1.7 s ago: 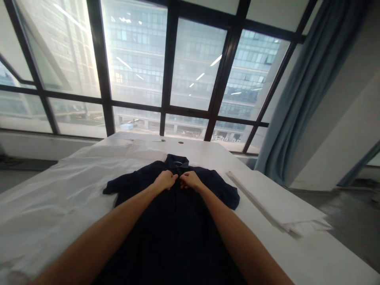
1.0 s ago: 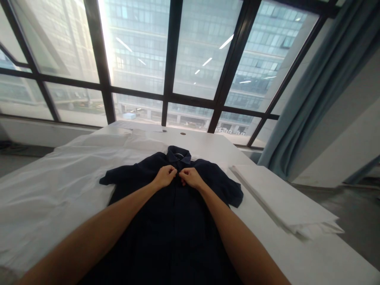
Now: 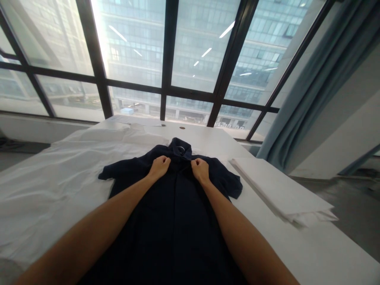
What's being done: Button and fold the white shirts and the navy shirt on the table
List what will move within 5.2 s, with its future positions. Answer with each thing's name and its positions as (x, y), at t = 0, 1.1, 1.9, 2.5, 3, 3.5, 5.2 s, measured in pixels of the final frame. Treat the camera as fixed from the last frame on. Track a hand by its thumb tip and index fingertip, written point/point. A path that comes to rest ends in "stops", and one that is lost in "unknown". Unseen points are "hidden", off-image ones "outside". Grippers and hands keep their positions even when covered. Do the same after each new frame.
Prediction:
navy short-sleeved shirt: (173, 212) (174, 217) (174, 218) (175, 218) (175, 218) (174, 214) (75, 194)
left hand: (169, 159)/(169, 165) (176, 175)/(178, 177) (174, 172)/(176, 174) (176, 174)/(176, 176) (178, 175)/(177, 177) (175, 177)/(177, 178) (119, 154)/(122, 145)
right hand: (192, 160)/(191, 166) (181, 178)/(183, 179) (179, 177)/(182, 180) (181, 178)/(183, 181) (182, 174)/(184, 178) (182, 176)/(182, 179) (176, 157)/(182, 149)

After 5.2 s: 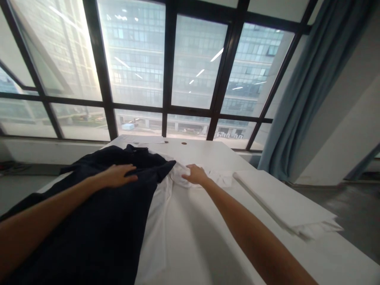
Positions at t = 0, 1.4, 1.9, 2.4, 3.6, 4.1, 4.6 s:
navy short-sleeved shirt: (98, 218) (88, 222) stops
white long-sleeved shirt: (284, 201) (225, 190) (190, 188) (198, 251) (171, 239) (177, 224) (181, 230)
left hand: (133, 177)/(134, 167) (194, 189)/(196, 183) (143, 100)/(137, 101) (177, 181)/(169, 177) (158, 197)/(161, 189) unknown
right hand: (183, 175)/(188, 166) (264, 130)/(252, 136) (274, 149)/(268, 158) (231, 225)/(232, 220) (198, 221)/(193, 196) (204, 169)/(210, 179) (194, 172)/(196, 172)

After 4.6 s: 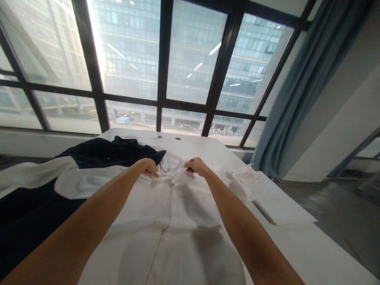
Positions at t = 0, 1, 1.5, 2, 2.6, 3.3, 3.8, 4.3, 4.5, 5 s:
white long-sleeved shirt: (166, 226) (163, 253) (166, 237) (161, 218) (170, 239) (171, 228) (173, 235) stops
left hand: (160, 179)/(157, 172) (166, 189)/(161, 187) (171, 150)/(162, 147) (170, 150)/(168, 140) (169, 188)/(167, 192) (176, 178)/(175, 181) (175, 180)/(175, 181) (175, 181)/(176, 183) (175, 182)/(175, 183) (174, 183)/(173, 185)
right hand: (185, 167)/(186, 167) (203, 189)/(200, 184) (197, 166)/(198, 173) (176, 153)/(180, 150) (175, 181)/(181, 185) (179, 178)/(179, 184) (179, 181)/(178, 185) (178, 183)/(179, 188) (178, 183)/(179, 187) (180, 181)/(181, 186)

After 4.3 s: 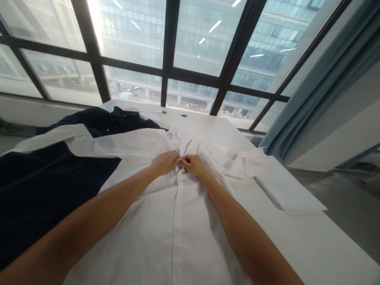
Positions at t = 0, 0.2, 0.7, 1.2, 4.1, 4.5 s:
white long-sleeved shirt: (176, 214) (176, 213) (177, 213) (176, 211) (98, 170) outside
white short-sleeved shirt: (290, 191) (290, 191) (290, 191) (290, 191) (277, 181) (252, 174)
left hand: (179, 159)/(179, 161) (179, 159)/(178, 161) (178, 161)/(176, 162) (171, 151)/(170, 151) (145, 170)/(147, 159) (166, 194)/(165, 188)
right hand: (181, 161)/(182, 166) (182, 161)/(182, 165) (184, 159)/(184, 164) (189, 153)/(191, 157) (269, 180)/(273, 182) (289, 182)/(277, 180)

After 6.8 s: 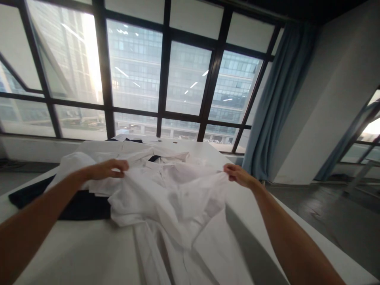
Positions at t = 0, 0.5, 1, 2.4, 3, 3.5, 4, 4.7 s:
white short-sleeved shirt: (181, 218) (178, 217) (175, 211) (172, 212) (172, 219) stops
left hand: (122, 176)/(124, 175) (158, 175)/(158, 172) (161, 163)/(155, 169) (169, 174)/(169, 173) (167, 179)/(166, 179) (167, 179)/(168, 180) stops
right hand: (222, 172)/(224, 175) (192, 180)/(190, 176) (179, 169)/(187, 176) (171, 173)/(172, 175) (170, 180)/(173, 178) (172, 178)/(175, 185) (173, 178)/(175, 184) (173, 178)/(174, 181)

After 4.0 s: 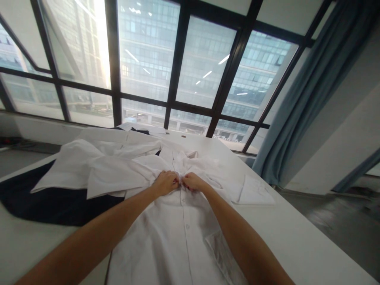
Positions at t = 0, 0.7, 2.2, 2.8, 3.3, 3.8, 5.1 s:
white short-sleeved shirt: (178, 228) (177, 227) (179, 247) (180, 214) (95, 147) (98, 166) hidden
left hand: (177, 183)/(177, 183) (178, 182)/(177, 184) (160, 175)/(159, 178) (118, 146)/(115, 144) unknown
right hand: (182, 179)/(183, 187) (182, 180)/(182, 183) (203, 187)/(205, 192) (238, 175)/(239, 177) (182, 135)/(186, 127) (185, 169)/(189, 164) (206, 186)/(205, 187)

